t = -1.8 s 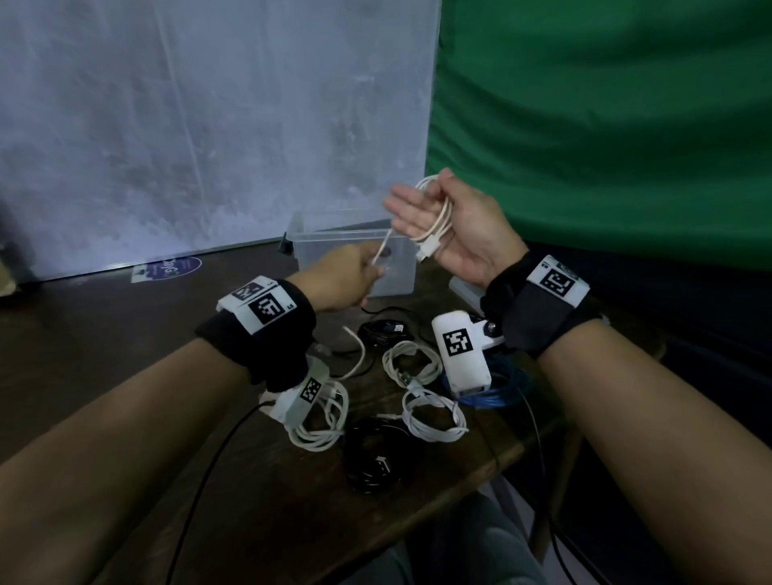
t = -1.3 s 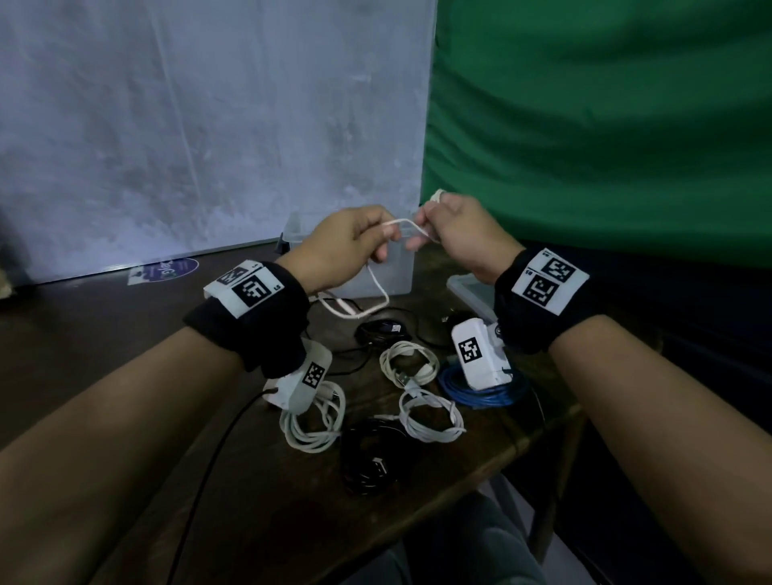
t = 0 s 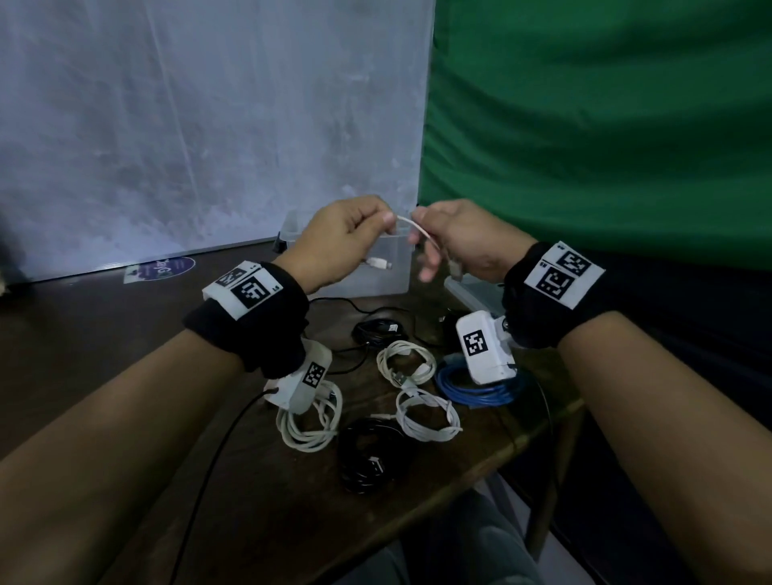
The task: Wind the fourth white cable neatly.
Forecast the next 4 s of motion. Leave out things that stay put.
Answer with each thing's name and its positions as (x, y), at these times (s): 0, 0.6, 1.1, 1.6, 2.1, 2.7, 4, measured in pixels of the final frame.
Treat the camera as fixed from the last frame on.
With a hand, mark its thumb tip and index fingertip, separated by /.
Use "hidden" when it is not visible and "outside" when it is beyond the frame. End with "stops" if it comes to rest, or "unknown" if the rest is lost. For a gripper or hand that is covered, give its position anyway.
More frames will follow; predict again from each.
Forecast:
white USB cable: (416, 227) (399, 248) (405, 237) (392, 242) (395, 235) (412, 233) (400, 226)
left hand: (387, 212)/(391, 231) (383, 205)/(392, 235) (373, 239)/(375, 239) (366, 223)/(369, 225) (391, 228)/(396, 238) (404, 269)/(403, 271) (389, 246)/(392, 234)
right hand: (415, 206)/(411, 239) (404, 220)/(393, 236) (417, 217)/(409, 233) (404, 225)/(398, 242) (407, 217)/(400, 230) (426, 211)/(417, 222) (413, 209)/(406, 221)

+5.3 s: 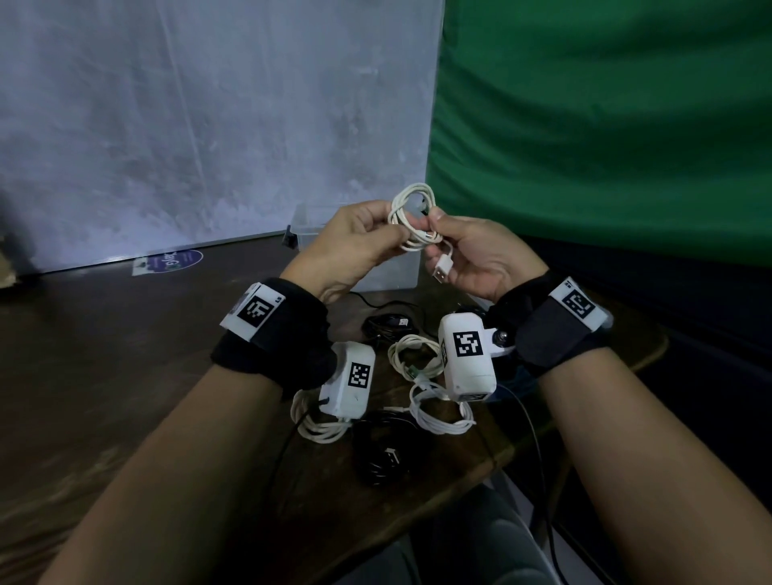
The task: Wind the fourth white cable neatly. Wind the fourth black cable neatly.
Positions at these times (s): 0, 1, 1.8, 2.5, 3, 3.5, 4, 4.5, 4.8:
white USB cable: (415, 220) (411, 224) (388, 244) (400, 236) (398, 232) (394, 243) (401, 269) (392, 284) (397, 296)
black USB cable: (370, 305) (370, 305) (370, 305) (370, 305) (370, 305) (370, 305) (370, 305) (370, 305) (358, 349)
left hand: (408, 234)/(424, 222) (401, 226)/(407, 230) (376, 208)/(376, 233) (381, 200)/(389, 223) (379, 190)/(388, 216) (378, 198)/(399, 226) (392, 224)/(403, 251) (377, 240)/(390, 273) (362, 348)/(352, 348)
right hand: (427, 213)/(409, 225) (425, 215)/(420, 222) (423, 245)/(425, 255) (403, 236)/(431, 232) (414, 219)/(400, 230) (411, 243)/(406, 242) (413, 252)/(400, 245) (403, 263)/(401, 270) (405, 277)/(410, 286)

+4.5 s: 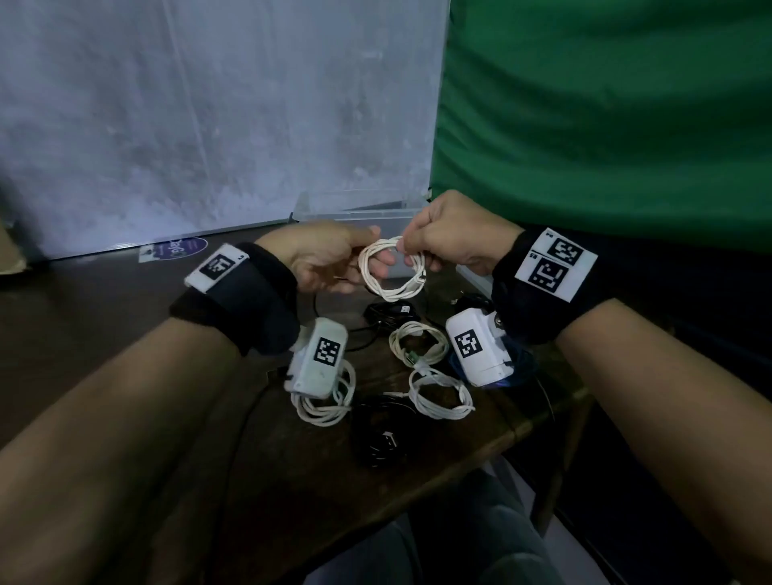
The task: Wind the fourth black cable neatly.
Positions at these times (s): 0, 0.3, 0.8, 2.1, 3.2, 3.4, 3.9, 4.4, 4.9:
white USB cable: (392, 269) (398, 282) (395, 321) (368, 333) stops
black USB cable: (358, 330) (358, 334) (355, 280) (380, 186) (406, 171) (403, 176) (478, 194) (438, 196) (476, 180)
left hand: (377, 225)/(391, 259) (363, 333)/(353, 334) (352, 276)/(347, 291) (396, 240)/(398, 249) (384, 167)/(390, 187) (371, 167)/(383, 186) (434, 267)/(438, 282) (417, 185)/(421, 203) (427, 238)/(436, 246)
right hand: (404, 248)/(402, 255) (406, 263)/(411, 272) (401, 299)/(406, 305) (438, 132)/(438, 153) (440, 201)/(431, 218) (427, 182)/(444, 217) (499, 135)/(480, 141) (453, 194)/(449, 224) (495, 131)/(490, 156)

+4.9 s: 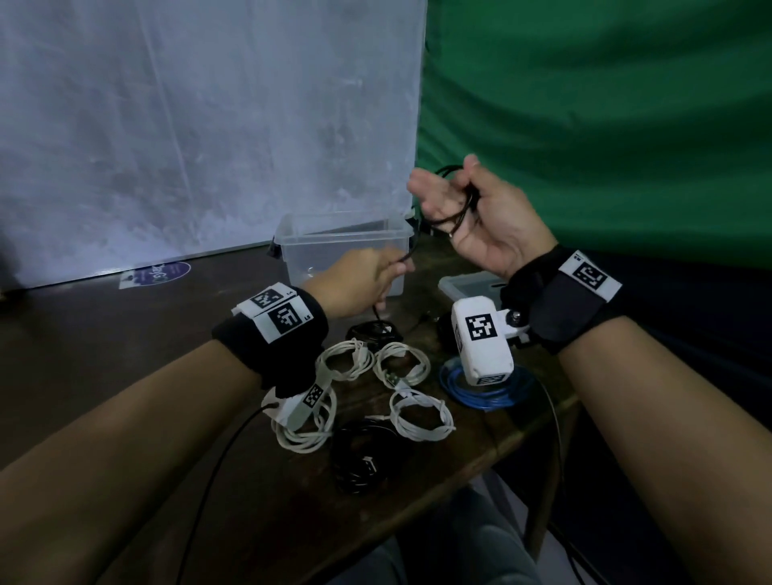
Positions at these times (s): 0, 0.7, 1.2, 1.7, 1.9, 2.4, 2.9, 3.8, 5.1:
black USB cable: (448, 205) (414, 239) (415, 233) (387, 258) (378, 266) (377, 254) (380, 244) (389, 257) (394, 246)
left hand: (404, 261)/(413, 268) (385, 207)/(391, 229) (399, 226)/(403, 246) (382, 221)/(378, 251) (376, 234)/(363, 265) (362, 221)/(360, 253) (359, 205)/(358, 238) (356, 243)/(354, 245) (370, 220)/(367, 260)
right hand: (463, 159)/(458, 184) (417, 184)/(426, 231) (430, 168)/(442, 224) (407, 229)/(418, 237) (399, 243)/(407, 249) (385, 249)/(406, 243) (396, 217)/(391, 217) (401, 234)/(398, 229) (409, 220)/(391, 219)

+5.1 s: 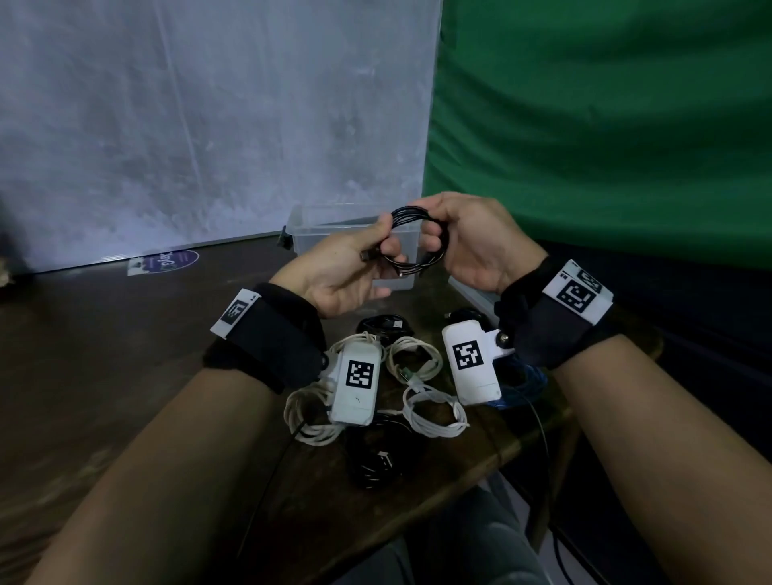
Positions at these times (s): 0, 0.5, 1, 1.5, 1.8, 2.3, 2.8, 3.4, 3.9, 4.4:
black USB cable: (413, 239) (416, 258) (400, 262) (415, 256) (418, 255) (424, 246) (422, 247) (416, 246) stops
left hand: (389, 211)/(386, 252) (397, 219)/(412, 247) (391, 266)/(387, 235) (399, 258)/(388, 273) (391, 220)/(390, 241) (387, 237)/(387, 238) (386, 233)/(388, 242) (397, 250)/(401, 240) (412, 246)/(407, 239) (395, 234)/(402, 234)
right hand: (427, 212)/(410, 210) (412, 227)/(426, 222) (406, 240)/(406, 246) (408, 223)/(410, 230) (414, 221)/(420, 230) (418, 217)/(425, 227) (405, 233)/(416, 231) (411, 213)/(420, 229) (410, 214)/(415, 226) (407, 260)/(411, 226)

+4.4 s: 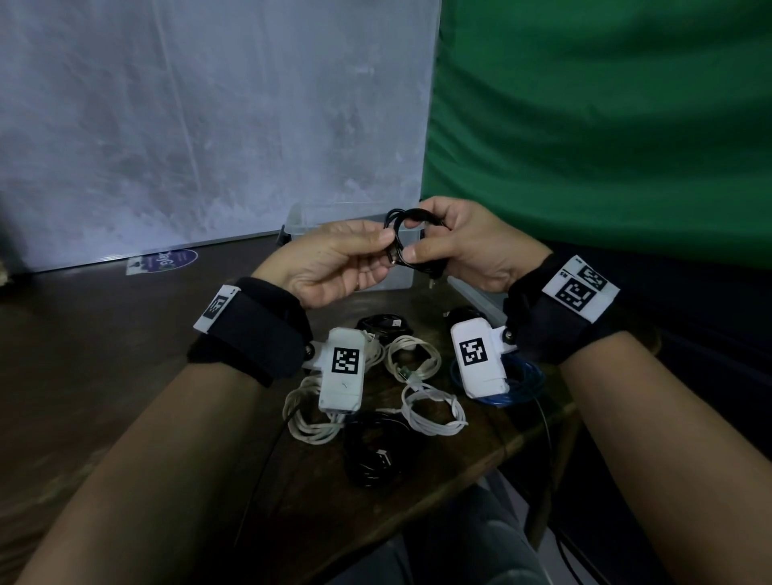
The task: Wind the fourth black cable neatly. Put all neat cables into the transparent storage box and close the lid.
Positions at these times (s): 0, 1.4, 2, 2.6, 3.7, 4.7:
black USB cable: (415, 240) (413, 250) (413, 254) (392, 259) (407, 287) (443, 281)
left hand: (393, 234)/(400, 234) (393, 257)/(398, 242) (401, 249)/(400, 246) (383, 220)/(385, 240) (406, 248)/(412, 270) (404, 339)/(382, 338)
right hand: (405, 259)/(409, 226) (412, 272)/(414, 243) (403, 250)/(402, 242) (416, 234)/(397, 229) (407, 274)/(419, 283) (447, 263)/(460, 265)

